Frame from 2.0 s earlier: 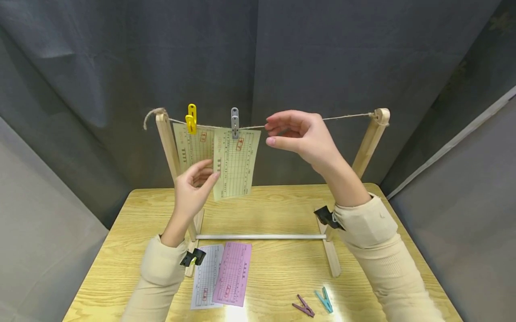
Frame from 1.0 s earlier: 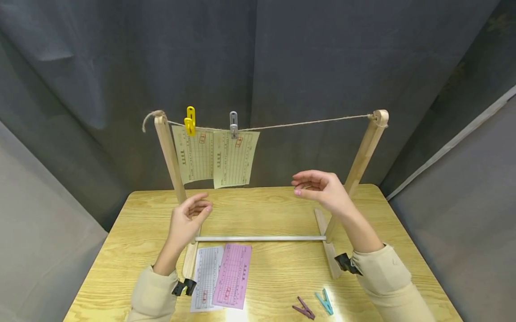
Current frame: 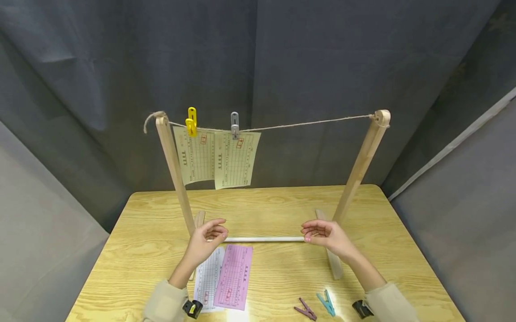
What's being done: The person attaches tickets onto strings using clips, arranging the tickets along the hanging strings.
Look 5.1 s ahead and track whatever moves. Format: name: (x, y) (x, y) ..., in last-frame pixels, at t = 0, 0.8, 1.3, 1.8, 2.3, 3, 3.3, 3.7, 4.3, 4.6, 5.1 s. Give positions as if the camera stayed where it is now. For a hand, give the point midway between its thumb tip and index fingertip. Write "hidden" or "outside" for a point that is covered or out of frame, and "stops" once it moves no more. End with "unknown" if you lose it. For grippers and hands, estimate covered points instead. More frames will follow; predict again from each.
light blue clip: (327, 303) (327, 303) (327, 303) (327, 303) (328, 298) (332, 301) (333, 298) (332, 287) stops
left hand: (235, 226) (236, 244) (236, 248) (236, 252) (236, 248) (237, 248) (238, 248) (238, 250) (239, 258) stops
right hand: (310, 231) (323, 255) (332, 276) (329, 292) (329, 292) (330, 289) (336, 283) (338, 273) stops

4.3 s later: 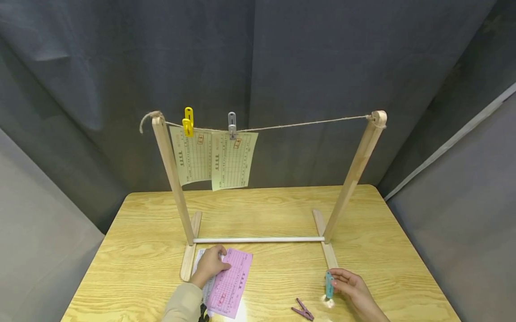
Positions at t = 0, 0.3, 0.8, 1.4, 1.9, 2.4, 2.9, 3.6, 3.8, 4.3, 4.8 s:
pink paper ticket: (230, 283) (229, 281) (228, 282) (235, 278) (242, 271) (242, 266) (244, 259) (244, 252) (246, 249) (249, 244) (253, 238)
light blue clip: (329, 286) (329, 286) (328, 286) (330, 282) (328, 280) (328, 278) (328, 274) (331, 264) (332, 260) (334, 251) (335, 244)
left hand: (237, 258) (237, 258) (237, 258) (237, 259) (241, 254) (242, 251) (244, 245) (244, 235) (246, 233) (248, 228) (251, 222)
right hand: (335, 272) (335, 272) (334, 273) (336, 269) (333, 267) (332, 264) (333, 259) (337, 250) (338, 247) (340, 240) (341, 233)

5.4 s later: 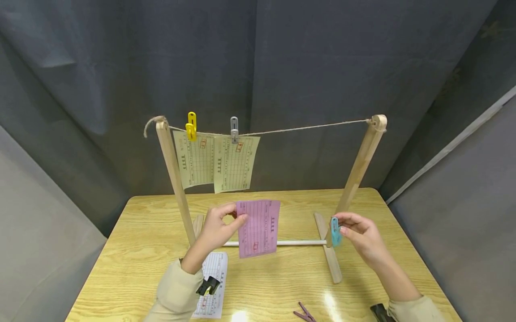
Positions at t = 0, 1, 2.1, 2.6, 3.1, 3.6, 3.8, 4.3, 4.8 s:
pink paper ticket: (259, 228) (268, 203) (278, 174) (279, 172) (281, 173) (279, 171) stops
light blue clip: (335, 233) (331, 193) (320, 150) (301, 125) (291, 117) (287, 117) (284, 119) (279, 128) (278, 133)
left hand: (254, 214) (263, 188) (272, 164) (273, 160) (274, 161) (272, 159) stops
right hand: (342, 221) (338, 185) (329, 143) (311, 119) (300, 109) (295, 106) (293, 108) (286, 118) (283, 122)

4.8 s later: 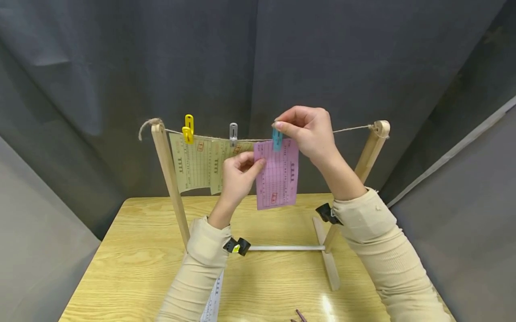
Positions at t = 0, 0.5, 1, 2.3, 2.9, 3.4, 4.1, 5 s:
left hand: (271, 160) (271, 160) (271, 160) (266, 162) (254, 170) (241, 186) (228, 209) (215, 229)
right hand: (283, 125) (282, 127) (283, 131) (299, 130) (313, 150) (321, 172) (318, 203) (317, 230)

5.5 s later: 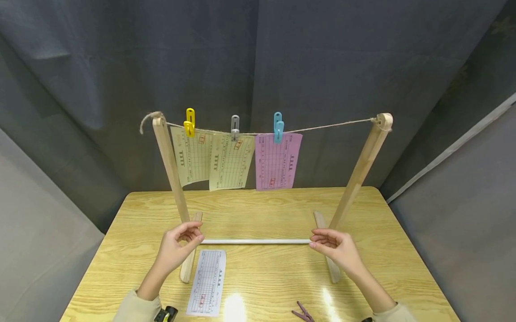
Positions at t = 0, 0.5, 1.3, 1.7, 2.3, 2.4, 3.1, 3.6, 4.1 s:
left hand: (212, 230) (209, 237) (209, 244) (211, 247) (212, 250) (211, 250) stops
right hand: (318, 236) (318, 246) (312, 275) (310, 285) (306, 297) (306, 297) (304, 301) stops

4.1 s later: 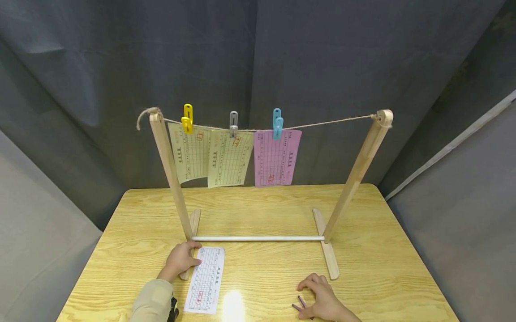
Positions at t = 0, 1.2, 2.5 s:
white paper ticket: (206, 280) (208, 278) (217, 273)
purple clip: (302, 306) (304, 286) (307, 278)
right hand: (304, 299) (307, 281) (312, 268)

